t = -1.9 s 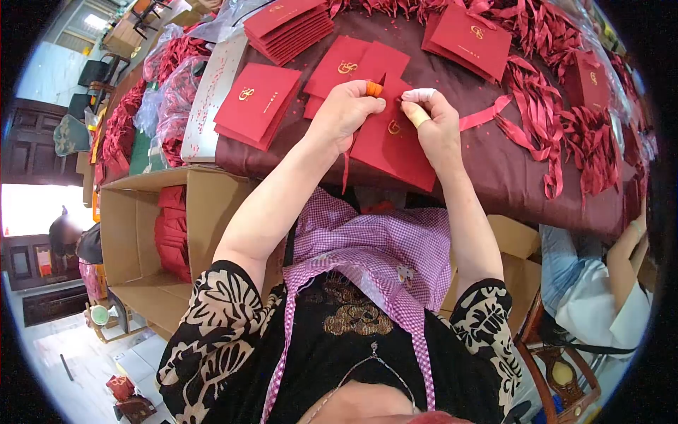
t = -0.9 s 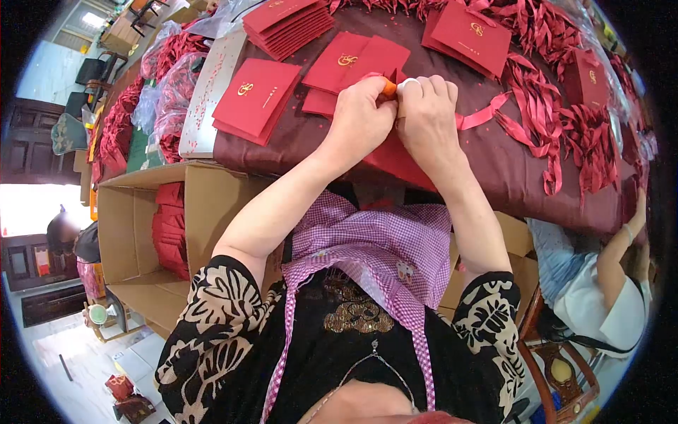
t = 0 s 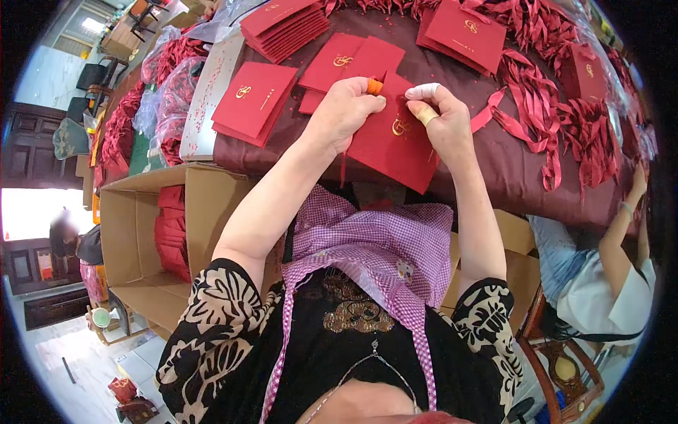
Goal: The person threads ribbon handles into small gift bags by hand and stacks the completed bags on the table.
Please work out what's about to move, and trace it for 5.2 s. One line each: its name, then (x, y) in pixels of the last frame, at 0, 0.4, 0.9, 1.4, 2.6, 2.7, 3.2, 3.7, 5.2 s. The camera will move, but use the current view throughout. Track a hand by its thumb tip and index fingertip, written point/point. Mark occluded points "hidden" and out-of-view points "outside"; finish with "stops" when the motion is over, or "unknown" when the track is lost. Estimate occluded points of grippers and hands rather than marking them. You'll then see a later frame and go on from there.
red paper gift bag with gold logo: (396, 134) (394, 135) (392, 135) (396, 142) (391, 140) (393, 141) (396, 139) (394, 140) (399, 149)
left hand: (383, 102)/(390, 93) (386, 105)/(393, 92) (387, 101)/(390, 92) (385, 104)/(395, 95) (389, 105)/(393, 98) (389, 106)/(393, 98) (391, 108)/(395, 100) (392, 108)/(396, 98) (391, 115)/(399, 105)
right hand: (412, 103)/(411, 95) (403, 101)/(405, 94) (401, 99)/(402, 98) (431, 98)/(431, 89) (430, 102)/(432, 96) (431, 102)/(432, 96) (433, 101)/(436, 94) (413, 108)/(417, 105) (416, 115)/(421, 112)

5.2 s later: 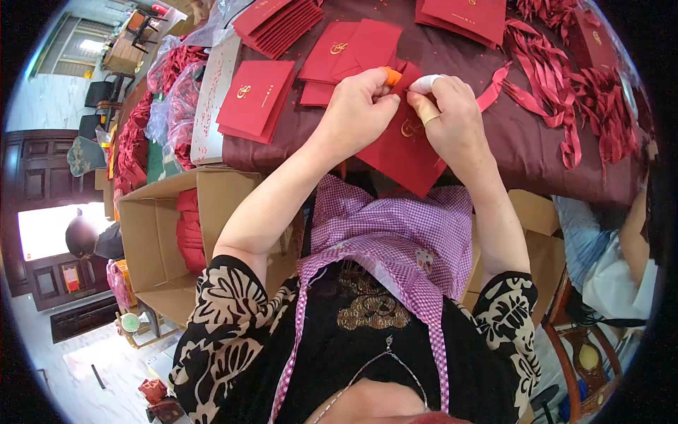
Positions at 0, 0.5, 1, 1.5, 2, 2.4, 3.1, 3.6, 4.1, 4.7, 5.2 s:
red paper gift bag with gold logo: (404, 134) (405, 132) (414, 141) (420, 138) (417, 139) (420, 140) (414, 132) (416, 107) (414, 106) (412, 111) (417, 96)
red satin ribbon: (489, 94) (492, 94) (499, 82) (424, 73) (419, 73) (426, 96) (468, 80) (466, 65) (427, 75) (423, 80) (431, 74)
left hand: (391, 97)/(399, 87) (397, 87)/(405, 77) (385, 72)/(389, 75) (360, 99)/(356, 68) (317, 57)/(315, 26) (393, 112)/(385, 100) (389, 105)/(379, 99) (379, 90)/(389, 85) (382, 98)/(398, 84) (381, 115)/(402, 87) (387, 106)/(400, 82)
right hand: (417, 95)/(422, 92) (422, 95)/(427, 91) (436, 88)/(432, 81) (447, 81)/(443, 77) (443, 82)/(440, 78) (434, 82)/(431, 75) (513, 86)/(512, 79) (558, 101)/(552, 72) (417, 118)/(416, 106) (411, 115)/(411, 105) (410, 112)/(413, 106)

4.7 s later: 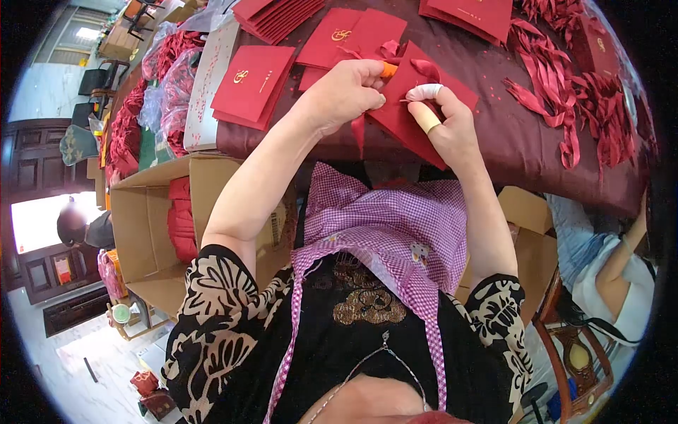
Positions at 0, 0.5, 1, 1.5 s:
red paper gift bag with gold logo: (415, 102) (422, 86) (434, 69) (436, 75)
red satin ribbon: (427, 71) (436, 65) (448, 55) (444, 49)
left hand: (384, 103)/(406, 77) (391, 95)/(404, 71) (397, 84)/(401, 64) (396, 81)/(401, 63)
right hand: (413, 105)/(414, 95) (414, 102)/(417, 96) (419, 97)/(426, 93) (436, 85)/(439, 80)

